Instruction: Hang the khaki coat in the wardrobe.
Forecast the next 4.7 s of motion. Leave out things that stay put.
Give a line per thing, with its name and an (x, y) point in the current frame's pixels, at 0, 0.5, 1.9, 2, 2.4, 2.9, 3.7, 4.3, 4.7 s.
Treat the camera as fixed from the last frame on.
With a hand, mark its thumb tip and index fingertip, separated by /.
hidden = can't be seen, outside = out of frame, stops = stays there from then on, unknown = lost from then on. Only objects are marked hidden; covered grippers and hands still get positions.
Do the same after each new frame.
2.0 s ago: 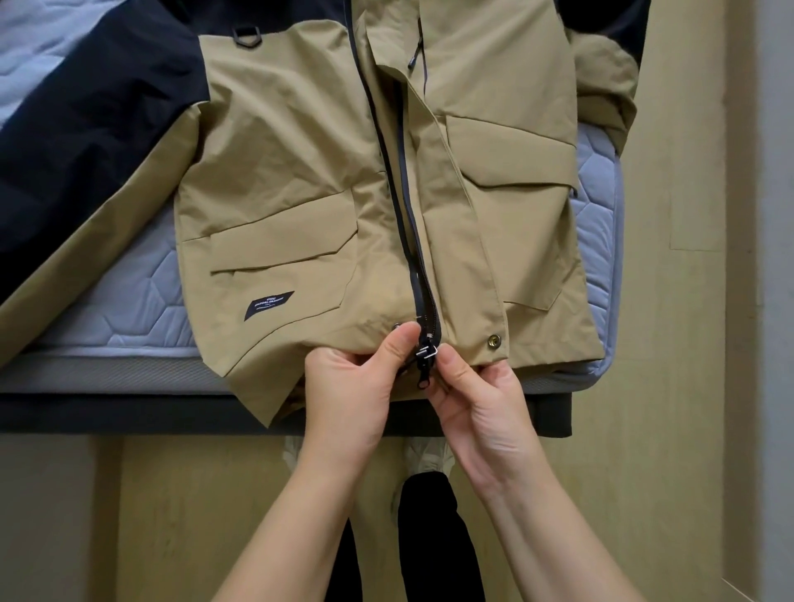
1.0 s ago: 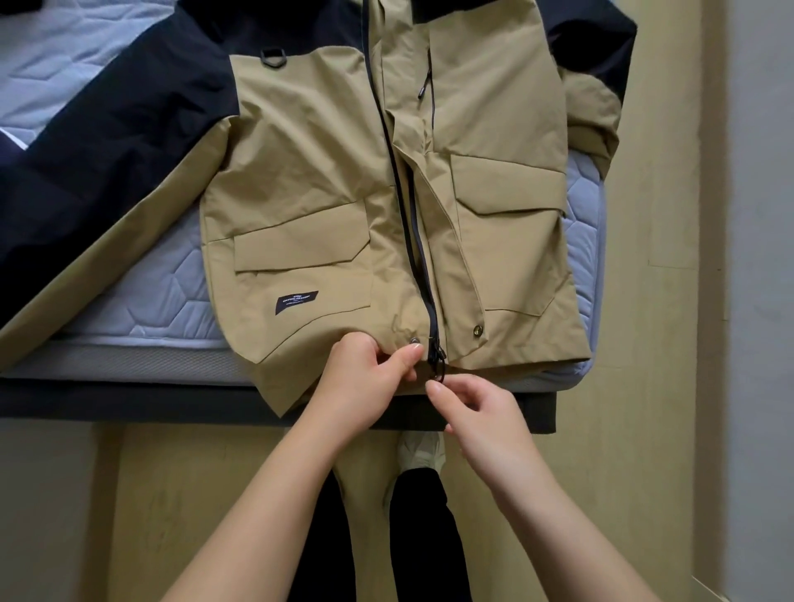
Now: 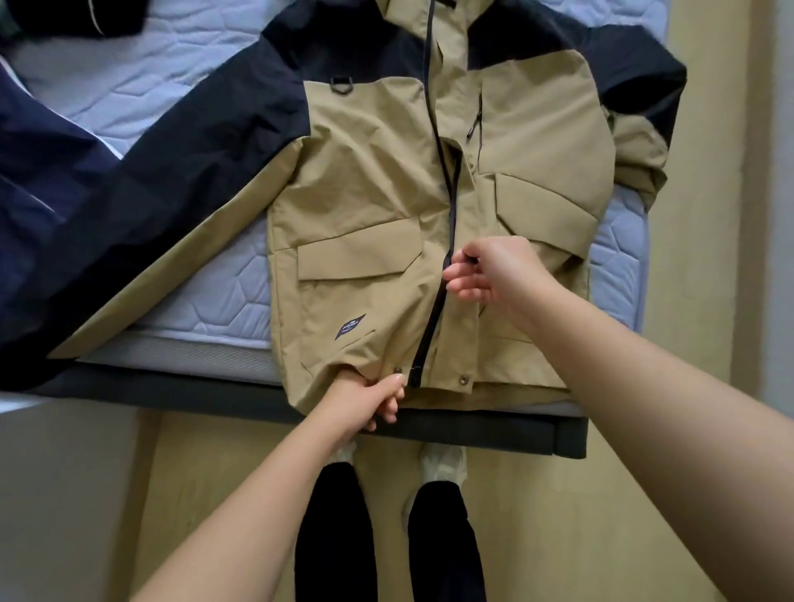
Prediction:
khaki and black hooded coat: (428, 205) (434, 193) (434, 195) (429, 189) (420, 180) (461, 207) (421, 209) (390, 221) (370, 231)
left hand: (401, 374)/(401, 399) (456, 301)/(439, 308) (403, 389)/(390, 376) (423, 341)/(401, 327) (436, 235)/(426, 240) (448, 161)/(434, 171) (497, 17)/(434, 4) (318, 150)/(336, 130) (329, 77)/(351, 91)
right hand: (466, 256)/(453, 260) (468, 250)/(469, 252) (506, 135)/(491, 150) (504, 137)/(485, 152) (504, 120)/(493, 143) (496, 106)/(479, 123) (466, 136)/(467, 132) (429, 178)/(451, 201) (437, 86)/(439, 86)

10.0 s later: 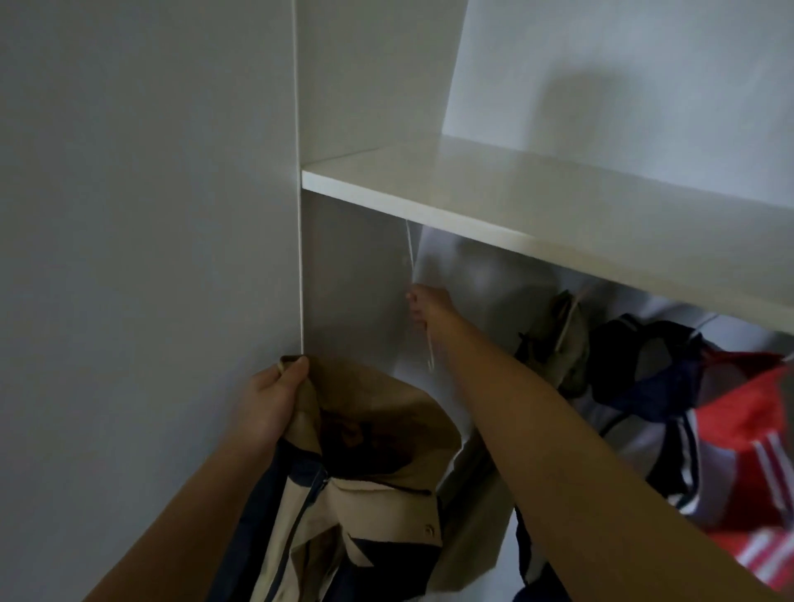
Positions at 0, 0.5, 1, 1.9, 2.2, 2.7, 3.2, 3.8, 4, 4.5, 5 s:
khaki and black hooded coat: (354, 496) (340, 562) (353, 596) (350, 582) outside outside (426, 461) (470, 389) (474, 394) (458, 415) (449, 412)
white wire hanger: (419, 298) (447, 396) (469, 385) (437, 571) (446, 596) (440, 462) (454, 368) (511, 283) (513, 296) stops
left hand: (305, 357)/(318, 369) (327, 393)/(334, 395) (365, 404)/(369, 414) (365, 344)/(348, 385) (392, 372)/(347, 412) (356, 441)/(355, 384) (393, 349)/(406, 341) (417, 300)/(419, 308) (424, 304)/(424, 317) (436, 300)/(437, 302) (426, 297)/(428, 299)
right hand: (412, 289)/(407, 296) (446, 376)/(445, 405) (532, 400)/(487, 452) (452, 586)/outside (413, 580)/(419, 588) (428, 458)/(407, 488) (452, 359)/(439, 376) (508, 282)/(496, 298) (513, 293)/(517, 298) (459, 409)/(461, 398) (442, 364)/(441, 366)

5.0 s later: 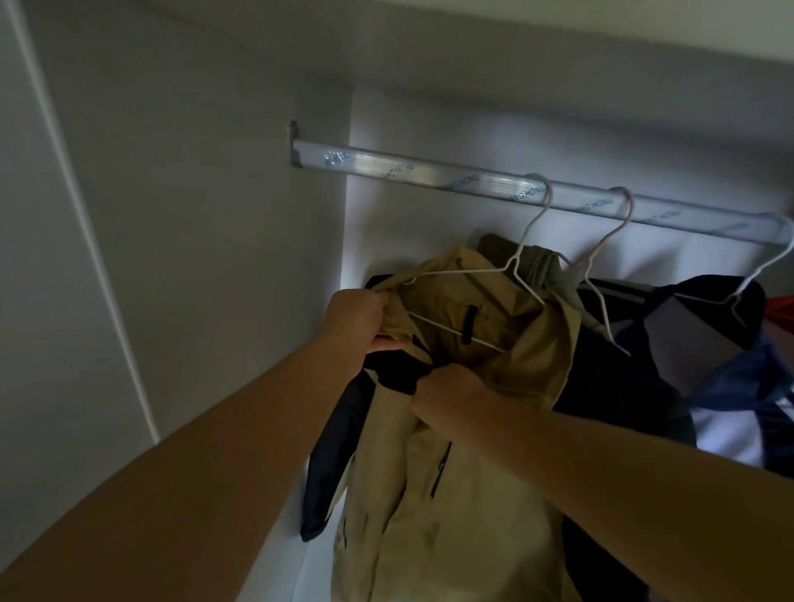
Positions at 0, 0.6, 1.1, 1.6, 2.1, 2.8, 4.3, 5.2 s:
khaki and black hooded coat: (459, 472) (507, 467) (542, 425) (550, 420) (548, 428) (461, 430) (528, 410) (528, 410)
white wire hanger: (509, 273) (509, 273) (509, 273) (510, 260) (518, 237) (426, 220) (404, 208) (404, 208)
olive-beige hooded jacket: (546, 273) (546, 273) (546, 273) (590, 411) (608, 470) (572, 469) (528, 463) (453, 420)
navy and grey track jacket: (720, 385) (720, 385) (720, 385) (720, 385) (720, 385) (720, 385) (691, 478) (723, 459)
red track jacket with white stripes: (780, 317) (780, 317) (780, 317) (780, 317) (780, 317) (780, 317) (780, 317) outside
left hand: (389, 295)/(389, 299) (434, 406)/(429, 423) (429, 335)/(430, 322) (486, 280)/(504, 295) (505, 282)/(462, 255) (410, 322)/(385, 307) (588, 403)/(537, 371) (683, 433)/(637, 398)
right hand: (427, 395)/(424, 397) (435, 357)/(464, 364) (558, 299)/(543, 265) (585, 359)/(588, 353) (597, 372)/(582, 302) (599, 353)/(611, 294) (725, 407)/(716, 384) outside

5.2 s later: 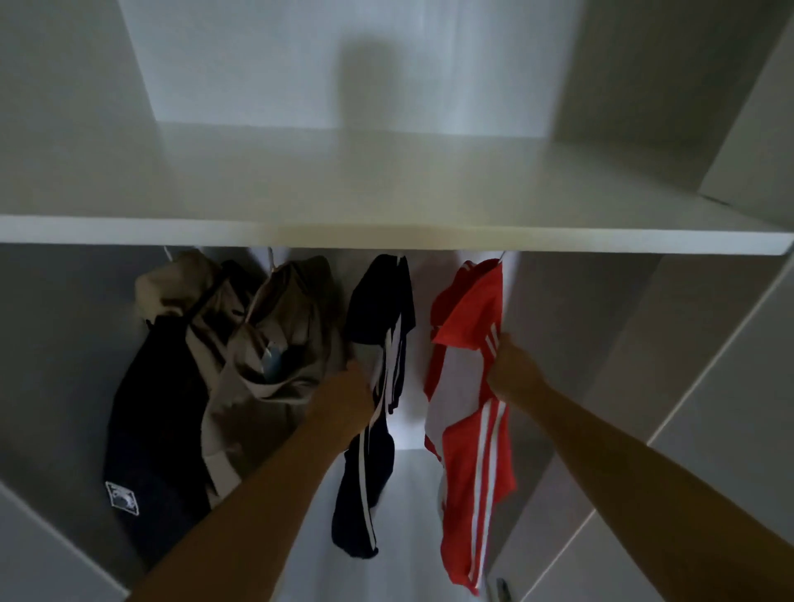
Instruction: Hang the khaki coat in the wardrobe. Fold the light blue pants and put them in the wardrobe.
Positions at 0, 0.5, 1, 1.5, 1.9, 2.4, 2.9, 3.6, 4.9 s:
navy and grey track jacket: (376, 391) (415, 397) (402, 424) hidden hidden hidden hidden hidden hidden
red track jacket with white stripes: (471, 410) (474, 423) (500, 423) hidden hidden hidden hidden hidden hidden
left hand: (366, 378)/(353, 360) (393, 378)/(397, 390) (337, 523)/(330, 489) unknown
right hand: (493, 359)/(501, 341) (472, 353)/(480, 335) (403, 462)/(396, 418) unknown

